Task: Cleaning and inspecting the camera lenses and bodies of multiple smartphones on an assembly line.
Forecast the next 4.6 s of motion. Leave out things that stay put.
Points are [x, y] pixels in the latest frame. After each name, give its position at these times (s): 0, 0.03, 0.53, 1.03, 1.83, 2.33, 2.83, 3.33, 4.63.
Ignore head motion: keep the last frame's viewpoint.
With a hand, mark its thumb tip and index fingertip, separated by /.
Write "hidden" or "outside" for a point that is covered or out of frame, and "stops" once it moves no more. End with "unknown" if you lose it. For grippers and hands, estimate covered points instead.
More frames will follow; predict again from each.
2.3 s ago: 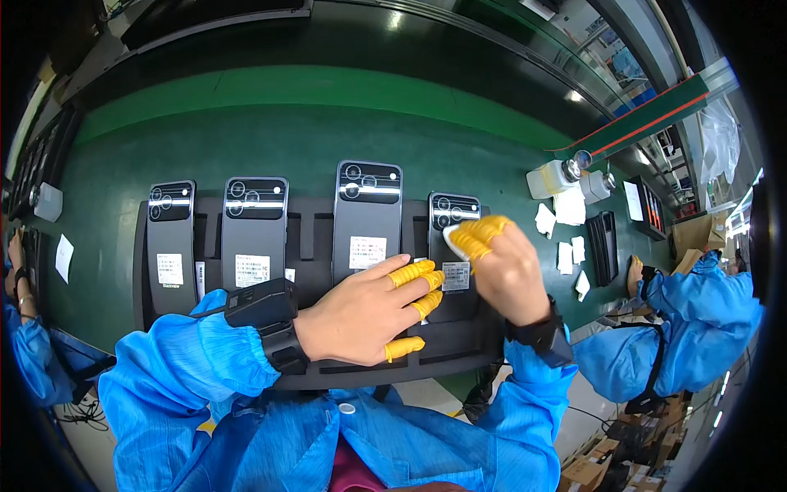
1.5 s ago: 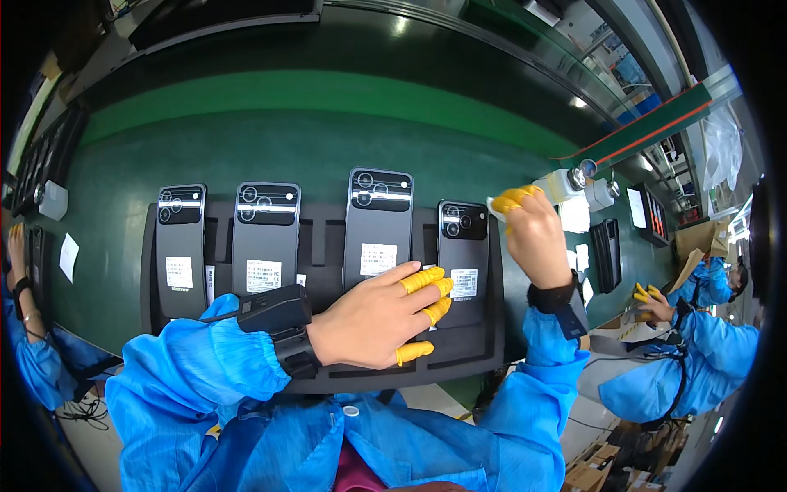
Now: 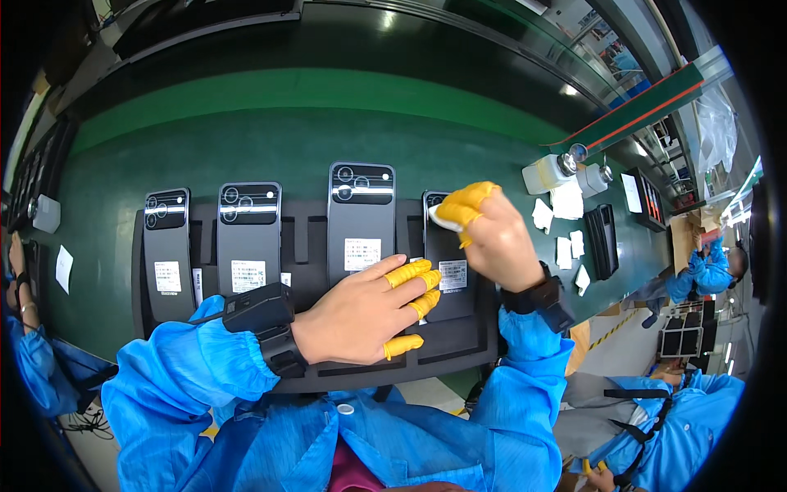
small white cleaning wipe: [440, 218] [435, 219] [457, 203] [446, 234] [453, 238] [468, 215] [423, 200] [485, 207] [373, 190]
left hand: [417, 343]/[435, 297] [417, 343]/[435, 297] [417, 342]/[434, 298] [417, 342]/[436, 298] [417, 343]/[433, 300] [416, 341]/[435, 297] [419, 342]/[435, 299] [379, 328]/[393, 269] [360, 319]/[365, 280]
right hand: [465, 227]/[448, 213] [458, 230]/[440, 218] [484, 217]/[468, 202] [468, 251]/[452, 233] [472, 258]/[459, 237] [492, 231]/[484, 216] [448, 216]/[431, 202] [504, 223]/[495, 207] [402, 204]/[375, 191]

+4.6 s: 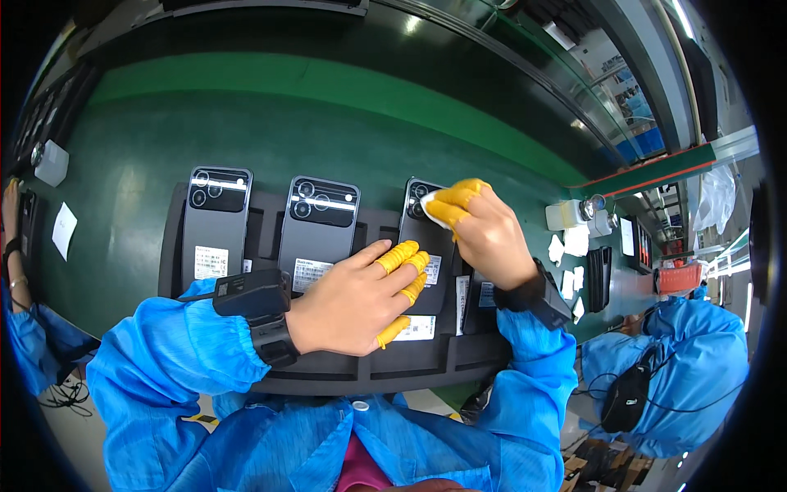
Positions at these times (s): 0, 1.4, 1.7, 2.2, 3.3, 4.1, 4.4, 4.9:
small white cleaning wipe: [432, 208] [446, 172] [420, 203] [455, 173] [431, 217] [419, 212] [454, 170] [424, 205]
right hand: [455, 225]/[435, 209] [463, 187]/[447, 170] [448, 215]/[431, 198] [475, 184]/[461, 167] [456, 232]/[440, 220] [447, 223]/[430, 207] [472, 184]/[463, 168] [449, 219]/[436, 206]

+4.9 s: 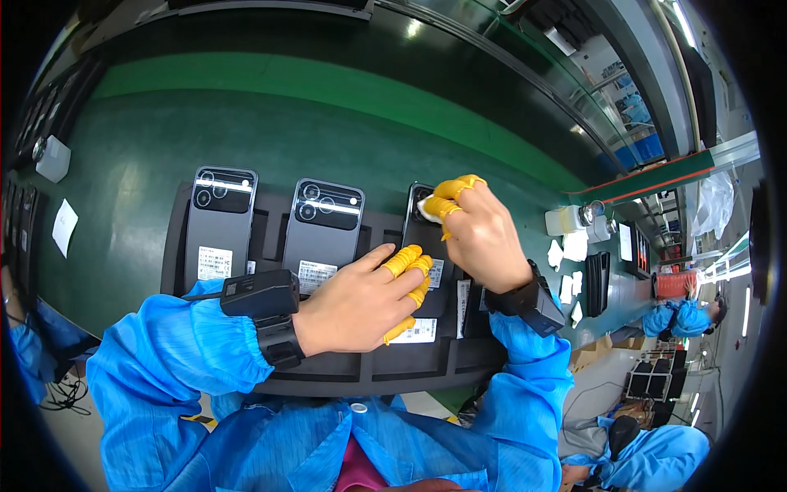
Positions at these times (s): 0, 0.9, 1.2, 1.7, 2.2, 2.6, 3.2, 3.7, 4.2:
small white cleaning wipe: [427, 209] [459, 207] [459, 222] [458, 213] [447, 214] [417, 211] [435, 182] [438, 206] [465, 188]
right hand: [451, 224]/[439, 211] [488, 221]/[473, 206] [479, 229]/[468, 216] [480, 228]/[471, 220] [469, 233]/[459, 221] [446, 230]/[429, 213] [457, 194]/[442, 178] [461, 218]/[445, 200] [484, 200]/[474, 185]

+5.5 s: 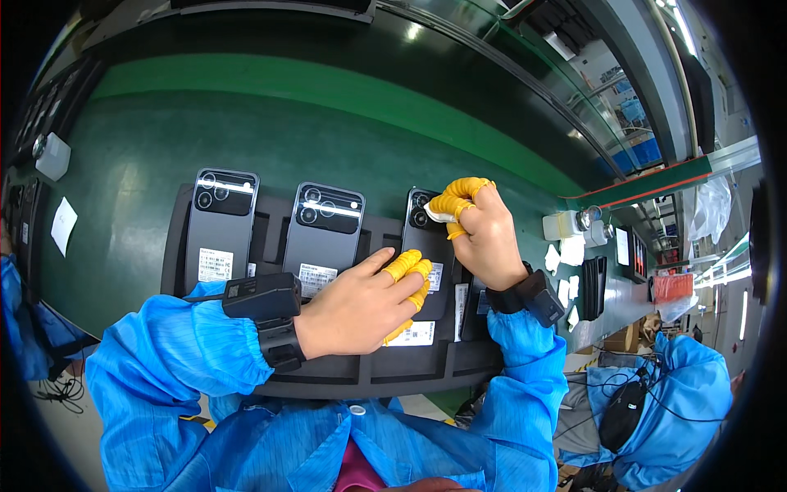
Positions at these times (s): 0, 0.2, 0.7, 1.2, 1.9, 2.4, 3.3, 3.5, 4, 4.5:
small white cleaning wipe: [435, 212] [418, 217] [444, 210] [433, 218] [439, 209] [446, 207] [455, 209] [452, 219] [450, 216] [414, 228]
right hand: [457, 224]/[438, 204] [445, 227]/[426, 211] [465, 218]/[449, 198] [451, 231]/[445, 218] [458, 221]/[453, 212] [468, 219]/[451, 200] [476, 219]/[466, 204] [469, 238]/[462, 226] [466, 235]/[467, 228] [435, 252]/[428, 243]

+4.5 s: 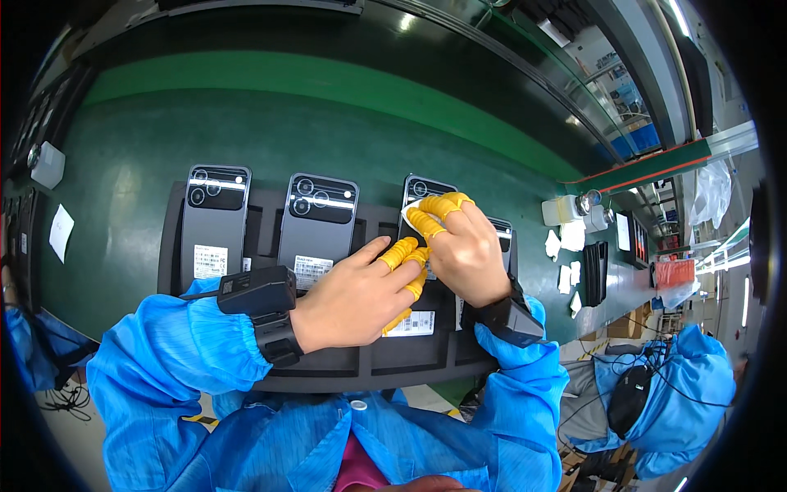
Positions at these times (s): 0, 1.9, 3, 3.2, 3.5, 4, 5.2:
small white cleaning wipe: [409, 215] [313, 211] [336, 197] [346, 186] [363, 168] [316, 206] [362, 168]
left hand: [402, 316]/[409, 286] [284, 324]/[309, 290] [290, 317]/[316, 285] stops
right hand: [432, 239]/[425, 230] [341, 241]/[317, 221] [368, 202]/[345, 192] [369, 197]/[353, 187] [393, 178]/[366, 161] [346, 213]/[324, 200] [393, 179]/[362, 157]

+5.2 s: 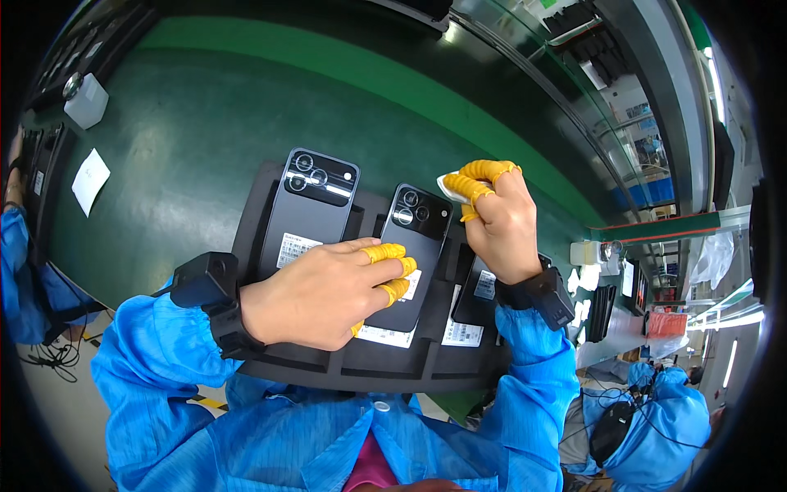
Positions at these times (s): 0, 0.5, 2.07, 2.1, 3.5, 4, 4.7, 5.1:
small white cleaning wipe: [450, 189] [452, 190] [432, 222] [433, 219] [460, 231] [441, 261] [468, 226] [452, 245]
left hand: [357, 314]/[386, 290] [356, 312]/[388, 290] [357, 310]/[393, 286] [356, 309]/[393, 285] [274, 281]/[311, 237] [284, 275]/[311, 231] [296, 301]/[331, 249] [301, 301]/[338, 255]
right hand: [474, 206]/[455, 181] [475, 204]/[461, 186] [450, 239]/[451, 229] [445, 238]/[446, 226] [481, 252]/[469, 229] [459, 281]/[448, 261] [489, 242]/[478, 223] [468, 258]/[461, 248]

